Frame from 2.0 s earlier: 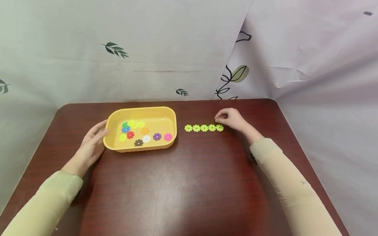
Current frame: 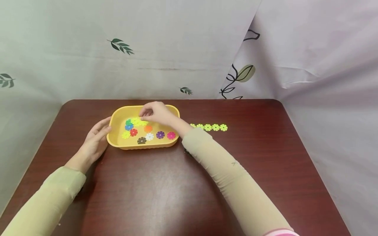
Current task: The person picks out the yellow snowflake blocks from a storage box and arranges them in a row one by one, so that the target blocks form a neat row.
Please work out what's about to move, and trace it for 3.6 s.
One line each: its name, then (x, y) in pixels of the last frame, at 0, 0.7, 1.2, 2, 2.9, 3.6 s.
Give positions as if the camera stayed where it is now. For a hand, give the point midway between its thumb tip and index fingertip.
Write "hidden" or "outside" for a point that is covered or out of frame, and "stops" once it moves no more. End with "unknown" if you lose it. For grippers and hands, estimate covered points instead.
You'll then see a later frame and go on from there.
yellow snowflake block: (125, 135) (125, 135) (125, 135) (126, 134) (124, 125) (144, 119)
right hand: (136, 118) (121, 130) (121, 133) (121, 135) (120, 123) (140, 116)

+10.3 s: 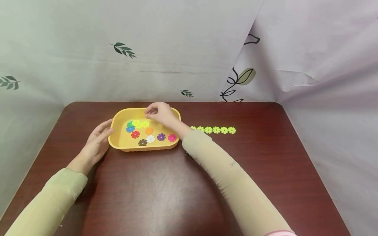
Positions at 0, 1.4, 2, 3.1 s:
right hand: (140, 114) (129, 123) (130, 122) (129, 117)

